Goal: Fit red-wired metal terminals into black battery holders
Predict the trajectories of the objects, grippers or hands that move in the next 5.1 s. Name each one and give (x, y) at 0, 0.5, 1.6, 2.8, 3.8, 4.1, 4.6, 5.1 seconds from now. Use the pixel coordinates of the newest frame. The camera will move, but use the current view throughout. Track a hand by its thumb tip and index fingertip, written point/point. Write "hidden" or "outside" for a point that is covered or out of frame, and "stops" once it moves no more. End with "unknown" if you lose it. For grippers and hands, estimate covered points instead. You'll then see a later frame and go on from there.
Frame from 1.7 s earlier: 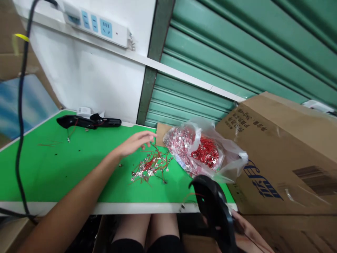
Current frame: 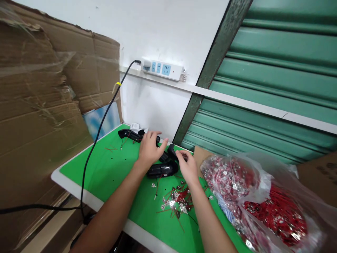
black battery holder: (175, 153) (194, 158) (186, 162) (188, 164) (185, 163) stops
left hand: (166, 140)/(161, 134) (172, 141)/(177, 151) (183, 162)/(187, 156) (185, 165)/(191, 154) (182, 165)/(188, 153) stops
right hand: (177, 150)/(177, 153) (212, 159)/(208, 161) (192, 159)/(190, 162) (194, 161)/(196, 159) (191, 165)/(193, 154) (189, 165)/(191, 158) stops

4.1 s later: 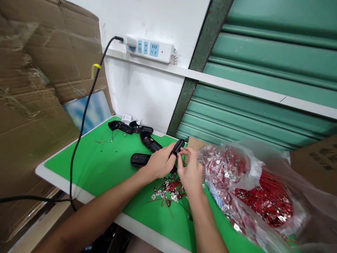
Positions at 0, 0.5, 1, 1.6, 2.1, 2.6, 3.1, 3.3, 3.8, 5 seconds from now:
black battery holder: (177, 152) (176, 152) (176, 152) (177, 152) (178, 154) (178, 155) (179, 155) (178, 155) (167, 140) (174, 150)
left hand: (174, 154)/(180, 143) (174, 155)/(179, 143) (174, 155)/(179, 143) (174, 156)/(179, 142) (175, 152)/(181, 152) (178, 154)/(177, 155) (177, 154)/(177, 155) (177, 153)/(179, 154) (165, 137)/(168, 134) (171, 148)/(176, 146)
right hand: (181, 155)/(183, 147) (181, 155)/(182, 149) (180, 155)/(183, 149) (180, 156)/(181, 151) (183, 152)/(190, 138) (180, 155)/(188, 140) (178, 155)/(187, 142) (178, 154)/(187, 141) (182, 171)/(180, 171) (183, 155)/(181, 156)

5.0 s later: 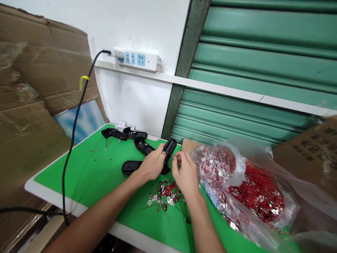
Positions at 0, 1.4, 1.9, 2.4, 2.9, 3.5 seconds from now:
left hand: (164, 152)/(169, 149) (168, 152)/(170, 151) (172, 153)/(172, 149) (171, 154)/(170, 150) (170, 155)/(168, 152) (174, 152)/(171, 144)
right hand: (176, 157)/(174, 159) (173, 158)/(171, 156) (175, 155)/(178, 141) (173, 156)/(176, 142) stops

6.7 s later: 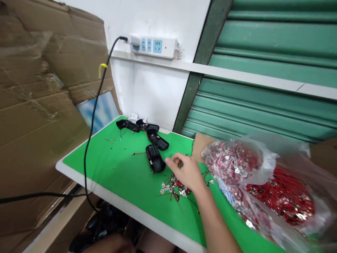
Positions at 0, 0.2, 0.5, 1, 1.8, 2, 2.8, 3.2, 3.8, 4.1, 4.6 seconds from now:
black battery holder: (155, 159) (155, 157) (163, 163) (177, 150) (169, 136) (168, 136) (167, 135) (170, 137) (177, 135) (184, 146) (187, 154)
right hand: (166, 158)/(171, 163) (165, 165)/(170, 174) (177, 157)/(173, 160) (197, 146)/(192, 143) (185, 159)/(182, 160) (185, 156)/(183, 157) (184, 158)/(180, 158) (191, 148)/(186, 145) (184, 148)/(189, 143) (198, 145)/(203, 141) (201, 144)/(199, 144)

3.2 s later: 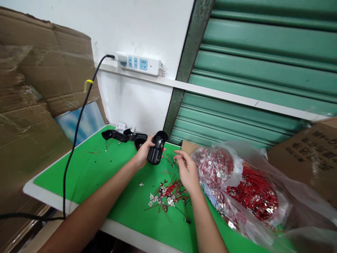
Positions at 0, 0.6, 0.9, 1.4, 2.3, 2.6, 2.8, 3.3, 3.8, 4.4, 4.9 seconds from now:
black battery holder: (157, 148) (162, 145) (169, 156) (171, 163) (170, 162) (168, 159) (169, 160) (169, 161) (169, 159) (170, 157) (172, 160)
left hand: (156, 145)/(160, 136) (155, 137)/(165, 136) (159, 140)/(172, 146) (173, 164)/(178, 157) (172, 155)/(175, 156) (169, 152)/(171, 153) (169, 153)/(173, 155) (170, 154)/(174, 157) (168, 154)/(172, 158) (168, 155)/(175, 155) (170, 158)/(174, 155)
right hand: (177, 157)/(173, 153) (170, 157)/(175, 151) (183, 153)/(188, 149) (185, 152)/(185, 152) (177, 155)/(176, 154) (173, 158)/(169, 157) (174, 159)/(174, 151) (174, 159)/(175, 151) (173, 159)/(172, 154) (173, 158)/(172, 156) (174, 158)/(180, 143)

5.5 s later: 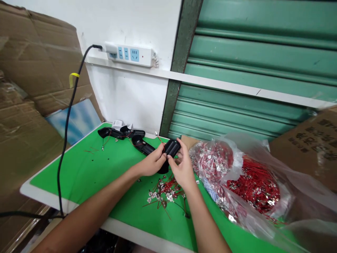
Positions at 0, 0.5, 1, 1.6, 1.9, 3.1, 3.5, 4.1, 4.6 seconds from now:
left hand: (168, 153)/(171, 148) (168, 153)/(172, 148) (168, 154)/(172, 149) (168, 154)/(172, 150) (167, 154)/(172, 151) (165, 155)/(173, 144) (166, 158)/(174, 145) (168, 162)/(171, 146) (166, 150)/(171, 142)
right hand: (168, 155)/(176, 139) (168, 155)/(176, 139) (168, 156)/(175, 140) (167, 156)/(175, 141) (167, 156)/(174, 141) (169, 155)/(168, 155) (170, 157)/(168, 159) (171, 160)/(169, 160) (175, 151)/(179, 140)

